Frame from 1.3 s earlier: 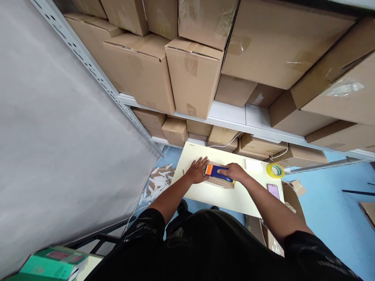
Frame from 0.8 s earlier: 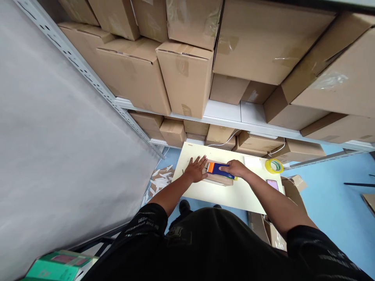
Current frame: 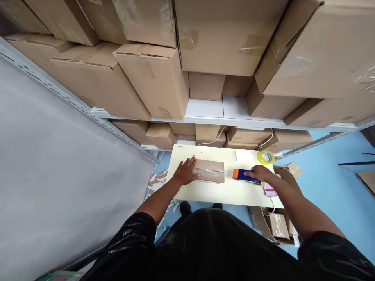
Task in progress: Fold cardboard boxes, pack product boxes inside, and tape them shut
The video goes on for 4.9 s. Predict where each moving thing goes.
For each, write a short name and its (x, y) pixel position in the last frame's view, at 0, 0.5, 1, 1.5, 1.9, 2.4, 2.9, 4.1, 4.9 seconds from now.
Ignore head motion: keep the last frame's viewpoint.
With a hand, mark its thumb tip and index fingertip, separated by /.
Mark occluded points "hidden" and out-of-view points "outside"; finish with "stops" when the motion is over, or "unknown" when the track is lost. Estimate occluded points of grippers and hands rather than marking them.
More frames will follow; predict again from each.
blue and orange tape dispenser with yellow roll: (246, 176) (238, 177) (243, 184) (238, 177) (238, 178) (238, 178) (238, 178) (237, 183) (238, 209)
left hand: (198, 174)/(196, 159) (198, 174)/(196, 159) (198, 175)/(197, 159) (198, 176)/(196, 161) (190, 166)/(192, 166) (190, 187)/(193, 175) (194, 175)/(194, 172) (236, 168)/(234, 169) (232, 175)/(231, 173)
right hand: (243, 174)/(253, 178) (230, 167)/(236, 172) (245, 173)/(245, 181) (233, 181)/(235, 181) (223, 172)/(222, 173) (222, 189)/(221, 177) (220, 177)/(220, 175) (236, 191)/(237, 189) (243, 202)/(237, 205)

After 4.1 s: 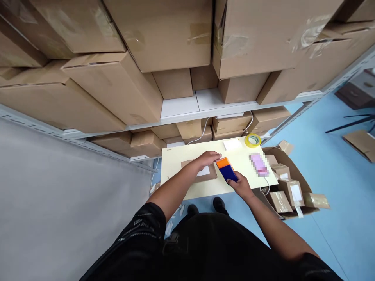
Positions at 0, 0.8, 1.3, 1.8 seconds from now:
blue and orange tape dispenser with yellow roll: (227, 171) (234, 196) (223, 195) (222, 197)
left hand: (221, 156)/(221, 158) (223, 165)/(222, 163) unknown
right hand: (228, 179)/(228, 176) (238, 187)/(233, 192) (227, 188)/(221, 191) (226, 189)/(220, 192)

